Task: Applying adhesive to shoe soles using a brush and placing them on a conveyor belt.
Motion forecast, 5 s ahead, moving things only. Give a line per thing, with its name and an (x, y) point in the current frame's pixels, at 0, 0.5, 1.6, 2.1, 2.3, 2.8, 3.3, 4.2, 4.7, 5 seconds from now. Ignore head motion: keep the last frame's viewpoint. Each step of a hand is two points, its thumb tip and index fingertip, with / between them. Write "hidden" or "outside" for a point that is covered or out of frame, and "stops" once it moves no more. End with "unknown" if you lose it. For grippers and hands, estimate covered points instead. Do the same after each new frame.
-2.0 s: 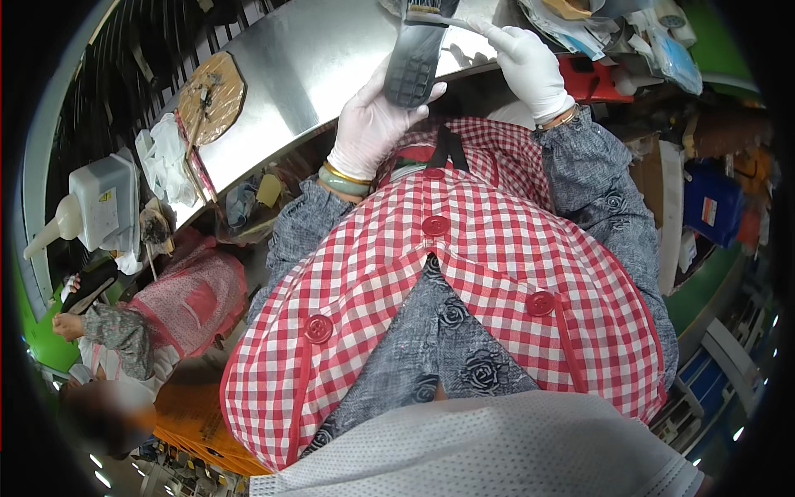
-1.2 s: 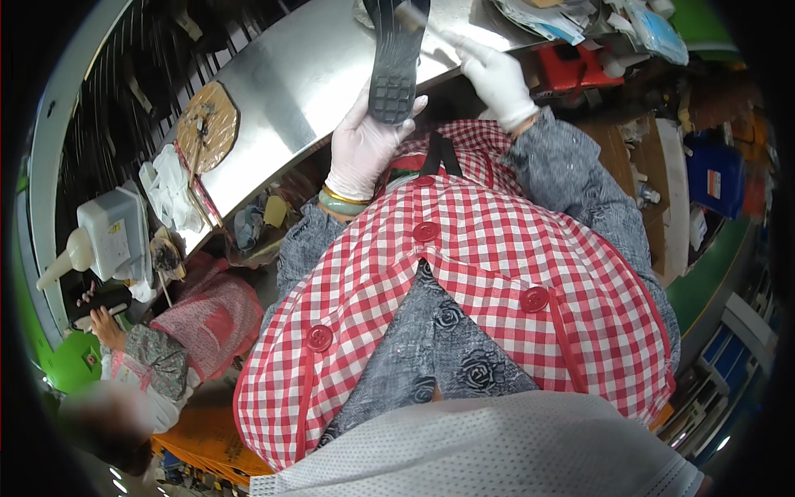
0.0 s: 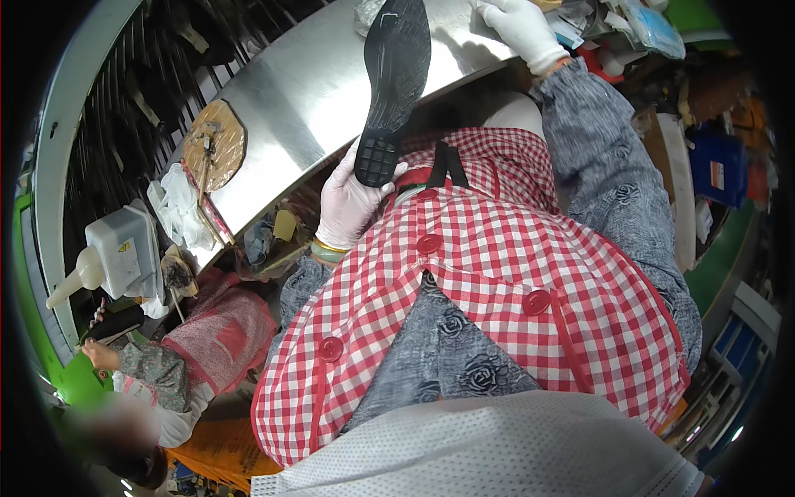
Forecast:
black shoe sole with grid heel: (393, 87) (385, 90) (401, 49) (324, 65) (318, 66) (401, 23) (410, 17) (446, 9) (422, 11) (416, 13)
white-handled glue brush: (476, 4) (428, 26) (397, 67) (498, 6) (486, 9) (447, 10) (450, 4) (463, 59) (465, 30) (494, 18)
left hand: (347, 151)/(374, 131) (345, 163)/(356, 146) (377, 94)/(402, 71) (311, 118)/(331, 91) (301, 140)/(322, 112) (348, 72)/(403, 57) (353, 62)/(413, 46) (365, 26)/(432, 16) (365, 6)/(424, 7) (351, 17)/(413, 14)
right hand: (478, 18)/(469, 10) (459, 7)/outside (443, 68)/(417, 54) (512, 12)/(504, 7) (504, 14)/(496, 10) (485, 28)/(470, 13) (498, 23)/outside (534, 76)/(502, 49) (502, 72)/(489, 41) (519, 53)/(512, 29)

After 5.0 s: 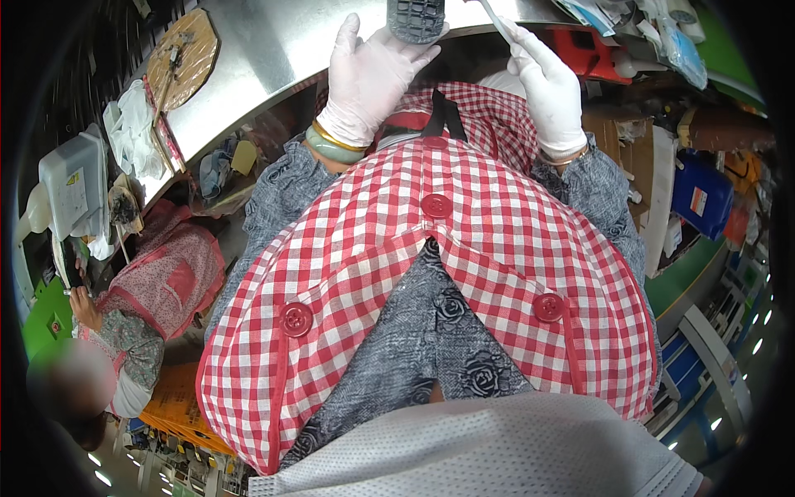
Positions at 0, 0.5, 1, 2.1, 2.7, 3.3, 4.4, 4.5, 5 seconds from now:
black shoe sole with grid heel: (416, 12) (390, 17) (396, 53) hidden outside stops
black shoe sole with grid heel: hidden hidden hidden hidden (156, 33) outside (445, 130) (441, 126) (457, 121)
white-handled glue brush: (493, 17) (433, 60) (455, 57) (514, 98) (519, 104) (518, 98) (592, 100) (596, 99) (580, 76)
left hand: (350, 16)/(412, 13) (313, 52)/(364, 42) (335, 107)/(380, 88) (159, 2)/outside (158, 44)/(141, 56) (195, 58)/(171, 42) (415, 178)/(427, 155) (413, 170)/(426, 149) (445, 182)/(447, 149)
right hand: (518, 53)/(511, 28) (490, 70)/(464, 53) (488, 72)/(479, 51) (513, 118)/(508, 101) (515, 125)/(508, 115) (518, 121)/(511, 109) (603, 128)/(599, 118) (603, 127)/(599, 119) (574, 103)/(568, 102)

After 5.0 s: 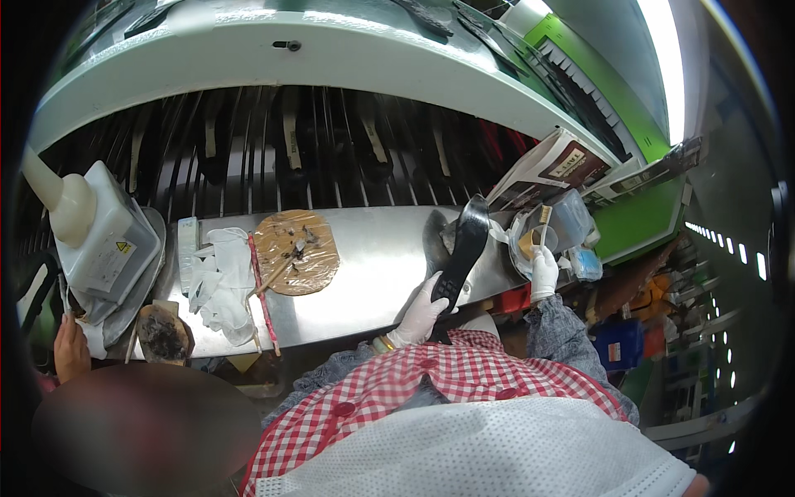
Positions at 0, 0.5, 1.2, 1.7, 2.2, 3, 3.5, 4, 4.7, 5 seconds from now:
black shoe sole with grid heel: (465, 252) (463, 254) (457, 252) (449, 251) (441, 248) (429, 242) (443, 246) stops
white-handled glue brush: (544, 230) (537, 231) (538, 243) (532, 246) (533, 244) (509, 246) (509, 243) (509, 237) (508, 227) (503, 227)
left hand: (448, 300)/(445, 272) (446, 300)/(444, 272) (435, 294)/(439, 272) (418, 286)/(427, 271) (408, 273)/(423, 273) (394, 265)/(413, 266) (411, 277)/(422, 268) (409, 272)/(427, 268) stops
right hand: (535, 248)/(529, 246) (527, 248)/(521, 249) (525, 259)/(518, 258) (521, 259)/(510, 255) (520, 266)/(515, 259) (498, 268)/(493, 259) (496, 266)/(489, 261) (494, 262)/(486, 255) (494, 251)/(485, 244) (490, 250)/(481, 244)

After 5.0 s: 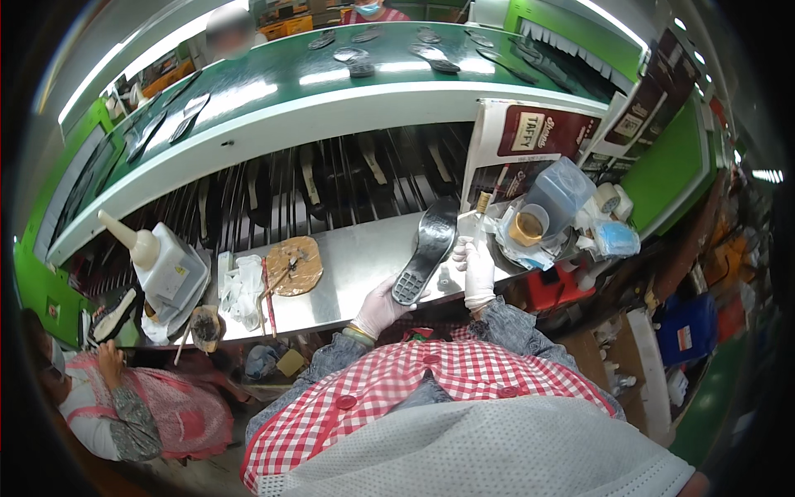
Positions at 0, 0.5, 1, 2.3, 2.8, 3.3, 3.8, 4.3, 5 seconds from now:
black shoe sole with grid heel: (429, 251) (417, 249) (418, 247) (422, 249) (420, 248) (411, 246) (411, 245) (410, 244) (421, 247)
white-handled glue brush: (479, 217) (475, 229) (468, 232) (478, 229) (478, 228) (465, 227) (462, 227) (460, 227) (466, 228)
left hand: (393, 277)/(415, 273) (379, 278)/(400, 274) (389, 283)/(401, 277) (385, 278)/(406, 276) (383, 277)/(405, 275) (375, 274)/(394, 273) (379, 280)/(391, 276) (374, 275)/(394, 274) (397, 288)/(400, 276)

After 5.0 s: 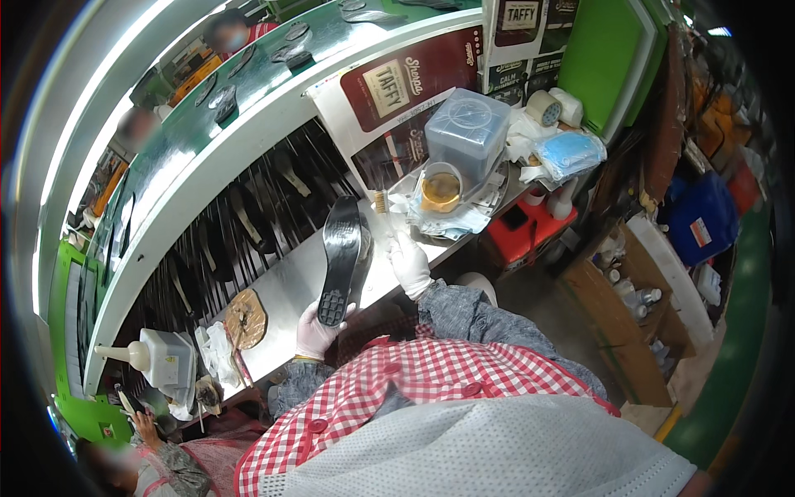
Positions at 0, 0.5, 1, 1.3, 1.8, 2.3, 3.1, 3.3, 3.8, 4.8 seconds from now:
black shoe sole with grid heel: (340, 260) (347, 261) (349, 258) (348, 266) (347, 273) (352, 286) (356, 269) (358, 270) (357, 282) (355, 299)
white-handled glue brush: (386, 216) (408, 195) (461, 175) (457, 188) (409, 212) (361, 237) (379, 259) (375, 259) (387, 242) (384, 236)
left hand: (330, 311)/(332, 296) (325, 303)/(344, 291) (330, 300)/(347, 285) (336, 309)/(350, 294) (328, 316)/(342, 297) (336, 320)/(350, 301) (342, 292)/(356, 274) (343, 295)/(359, 277) (341, 312)/(356, 294) (329, 335)/(346, 322)
right hand: (393, 242)/(387, 236) (412, 228)/(403, 226) (478, 188)/(471, 173) (473, 195)/(472, 189) (481, 198)/(478, 194) (388, 243)/(375, 238) (397, 276)/(393, 264) (400, 271)/(391, 256) (403, 255)/(399, 242) (402, 235)/(400, 226)

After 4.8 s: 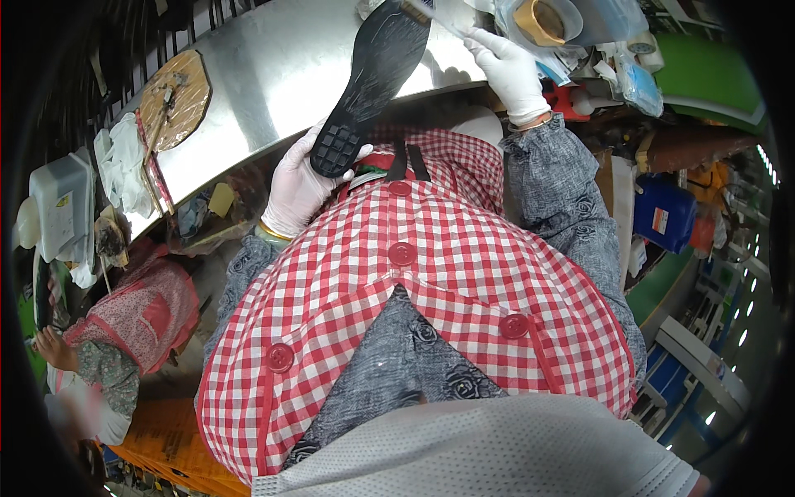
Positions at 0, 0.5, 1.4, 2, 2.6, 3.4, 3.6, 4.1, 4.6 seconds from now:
black shoe sole with grid heel: (371, 87) (374, 80) (398, 67) (388, 23) (383, 34) (397, 59) (405, 56) (400, 66) (387, 75)
white-handled glue brush: (445, 24) outside (383, 49) (572, 51) (540, 55) (421, 58) (408, 48) (421, 99) (416, 75)
left hand: (313, 131)/(342, 116) (312, 131)/(340, 112) (367, 114)/(387, 83) (350, 62)/(375, 44) (350, 79)/(375, 62) (332, 83)/(382, 77) (339, 83)/(394, 78) (324, 87)/(384, 85) (309, 87)/(371, 79)
right hand: (477, 37)/(472, 24) (480, 9)/outside (437, 63)/(416, 37) (578, 59)/(570, 44) (553, 72)/(539, 57) (466, 94)/(450, 73) (451, 74)/(436, 54) (469, 123)/(449, 98) (469, 105)/(441, 81)

